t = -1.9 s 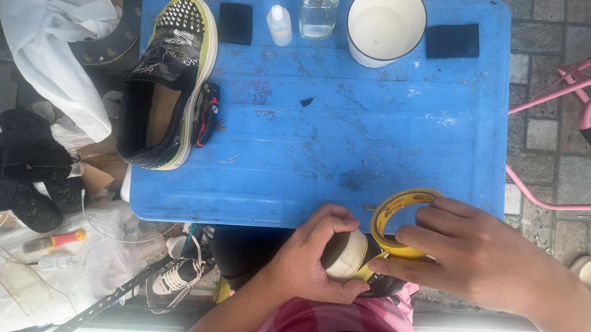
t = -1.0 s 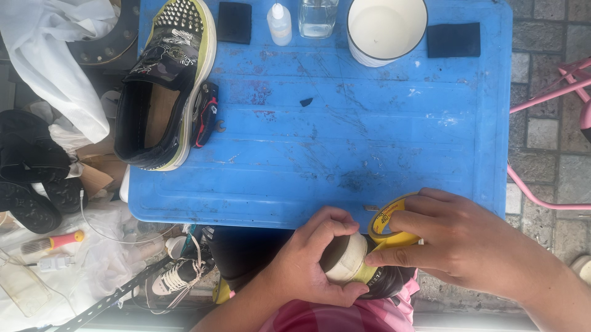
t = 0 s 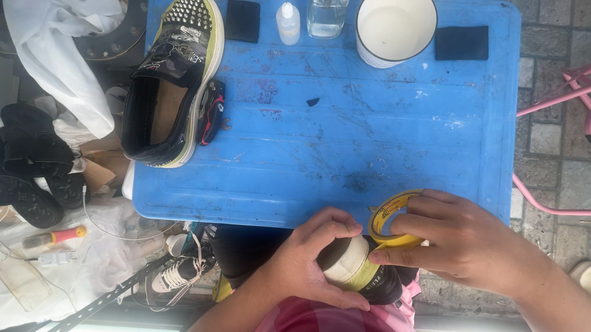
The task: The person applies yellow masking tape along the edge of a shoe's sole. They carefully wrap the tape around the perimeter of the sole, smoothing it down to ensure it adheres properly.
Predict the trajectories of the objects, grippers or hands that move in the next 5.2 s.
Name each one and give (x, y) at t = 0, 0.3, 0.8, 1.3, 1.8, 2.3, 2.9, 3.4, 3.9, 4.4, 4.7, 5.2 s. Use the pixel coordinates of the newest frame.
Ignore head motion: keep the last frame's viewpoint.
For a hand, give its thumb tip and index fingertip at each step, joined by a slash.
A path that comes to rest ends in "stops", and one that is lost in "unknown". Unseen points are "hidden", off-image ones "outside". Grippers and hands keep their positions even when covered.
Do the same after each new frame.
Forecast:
black sneaker with cream-edged dark sole: (359, 268) (357, 268) (357, 268) (350, 272) (332, 277) (280, 266) (273, 267) (294, 272) (297, 270) (303, 270) (306, 269) (306, 266)
roll of yellow masking tape: (404, 219) (401, 220) (401, 227) (395, 233) (395, 251) (352, 284) (317, 284) (336, 286) (345, 287) (349, 288) (353, 290) (355, 279)
left hand: (365, 309)/(356, 232) (362, 308)/(354, 232) (363, 311)/(356, 234) (360, 315)/(348, 229) (337, 303)/(341, 229) (258, 279)/(299, 228) (256, 321)/(291, 235) (295, 314)/(317, 256) (302, 322)/(319, 257) (294, 274)/(322, 256) (286, 274)/(319, 258) (295, 268)/(318, 253)
right hand: (399, 271)/(375, 254) (396, 271)/(370, 254) (399, 270)/(374, 259) (391, 273)/(362, 261) (381, 286)/(351, 270) (355, 301)/(344, 281) (330, 300)/(338, 303) (357, 328)/(350, 314) (360, 325)/(352, 312) (354, 313)/(355, 304) (348, 305)/(340, 283) (351, 287)/(323, 269)

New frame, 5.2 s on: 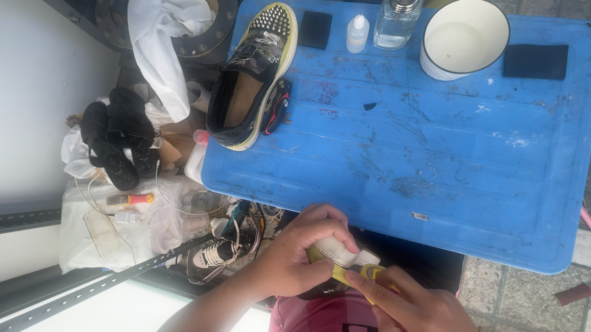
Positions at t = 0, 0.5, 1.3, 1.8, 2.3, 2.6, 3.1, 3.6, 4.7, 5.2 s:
black sneaker with cream-edged dark sole: (336, 262) (337, 259) (340, 262) (345, 266) (343, 265) (342, 265) (342, 264) (341, 264) (342, 257) (321, 256)
roll of yellow masking tape: (384, 291) (396, 289) (416, 294) (450, 294) (420, 284) (411, 285) (403, 289) (399, 287) (392, 278) (364, 271)
left hand: (325, 263)/(350, 252) (328, 266)/(345, 247) (320, 269)/(353, 248) (335, 275)/(363, 246) (335, 270)/(358, 246) (331, 263)/(356, 246) (323, 260)/(355, 246) (322, 261)/(353, 247) (332, 269)/(335, 241) (301, 264)/(309, 243)
right hand: (379, 299)/(352, 273) (383, 307)/(350, 279) (386, 317)/(367, 289) (405, 320)/(387, 288) (401, 312)/(377, 285) (396, 309)/(371, 286) (387, 307)/(365, 286) (383, 304)/(358, 281) (370, 301)/(344, 272) (338, 303)/(321, 268)

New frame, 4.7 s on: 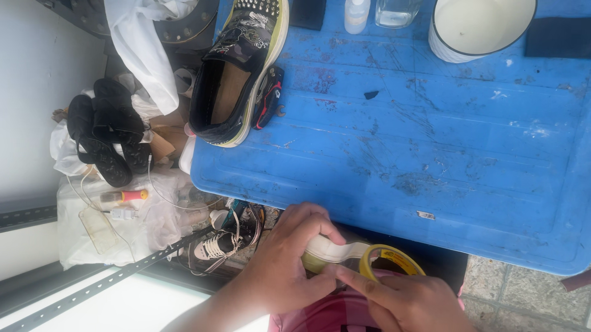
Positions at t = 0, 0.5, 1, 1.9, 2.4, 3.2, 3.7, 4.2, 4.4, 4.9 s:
black sneaker with cream-edged dark sole: (340, 258) (318, 257) (317, 257) (318, 256) (320, 256) (320, 256) (322, 252) (304, 258) (327, 248) (409, 164)
roll of yellow masking tape: (394, 275) (365, 268) (371, 266) (368, 267) (374, 266) (370, 261) (374, 260) (374, 287) (418, 290) (452, 206)
left hand: (330, 271)/(332, 242) (297, 264)/(305, 243) (295, 263)/(303, 242) (300, 264)/(302, 240) (303, 262)/(302, 238) (291, 251)/(301, 234) (308, 281)/(323, 231) (274, 308)/(299, 225) (284, 284)/(314, 203) (350, 213)/(350, 160)
right hand: (371, 298)/(344, 269) (338, 300)/(320, 265) (351, 296)/(321, 260) (343, 292)/(318, 261) (350, 293)/(320, 259) (339, 290)/(318, 255) (346, 284)/(322, 257) (367, 326)/(340, 275) outside/(402, 295) (428, 260)/(419, 217)

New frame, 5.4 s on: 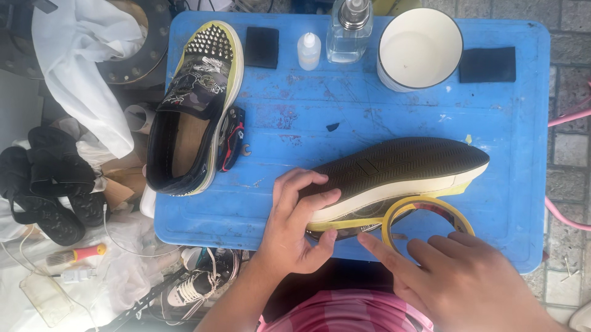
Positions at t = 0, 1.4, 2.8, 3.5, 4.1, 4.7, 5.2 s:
roll of yellow masking tape: (428, 232) (446, 222) (456, 224) (460, 223) (465, 225) (455, 226) (455, 227)
left hand: (334, 227)/(334, 191) (333, 217)/(329, 190) (330, 219)/(329, 192) (348, 218)/(328, 192) (351, 220)/(331, 195) (345, 215)/(333, 197) (362, 207)/(367, 183)
right hand: (399, 282)/(370, 233) (409, 259)/(360, 212) (412, 252)/(365, 207) (417, 250)/(374, 212) (413, 242)/(375, 209) (414, 249)/(367, 204) (421, 265)/(390, 221)

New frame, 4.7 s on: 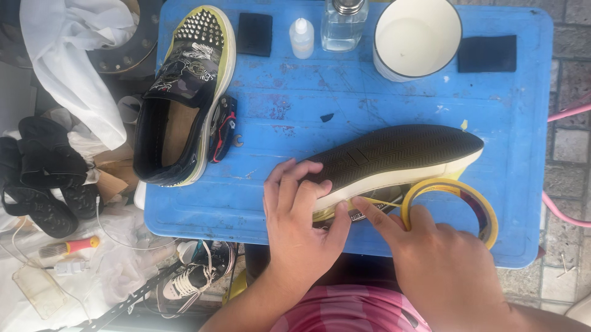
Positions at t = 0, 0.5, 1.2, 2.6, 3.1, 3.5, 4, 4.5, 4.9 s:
black sneaker with cream-edged dark sole: (383, 170) (391, 170) (397, 169) (397, 167) (396, 166) (398, 166) (397, 163) stops
roll of yellow masking tape: (450, 218) (449, 218) (472, 230) (480, 228) (480, 231) (481, 229) (470, 231) (464, 224) (462, 222)
left hand: (339, 205)/(327, 187) (356, 198)/(361, 172) (362, 194)/(371, 174) (361, 196)/(369, 174) (375, 204)/(370, 172) (376, 201)/(371, 171) (371, 190)/(367, 171) (361, 192)/(362, 165) (375, 185)/(370, 158)
right hand: (408, 241)/(361, 196) (414, 256)/(384, 212) (432, 248)/(388, 195) (434, 244)/(392, 195) (434, 244)/(391, 192) (436, 243)/(393, 194) (428, 243)/(387, 190) (424, 239)/(385, 189) (419, 247)/(396, 198)

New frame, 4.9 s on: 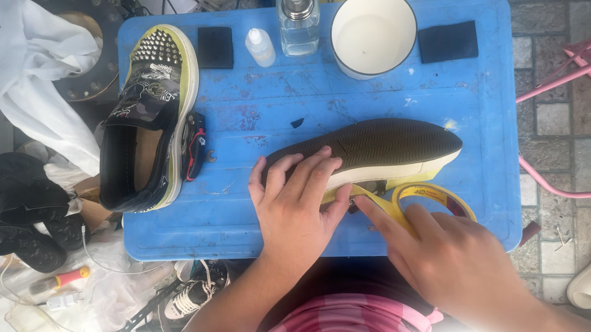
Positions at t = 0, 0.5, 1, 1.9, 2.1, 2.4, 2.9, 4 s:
roll of yellow masking tape: (434, 214) (469, 203) (472, 201) (468, 200) (461, 200) (453, 202) (444, 198) (456, 206)
left hand: (345, 186)/(334, 160) (346, 184)/(334, 162) (345, 185)/(333, 164) (363, 183)/(347, 155) (367, 180)/(347, 156) (367, 177)/(345, 157) (368, 176)/(345, 156) (410, 199)/(414, 184)
right hand: (396, 244)/(367, 197) (434, 236)/(396, 193) (422, 219)/(392, 185) (426, 222)/(387, 181) (433, 227)/(386, 185) (426, 224)/(388, 185) (436, 215)/(403, 180) (418, 214)/(441, 206)

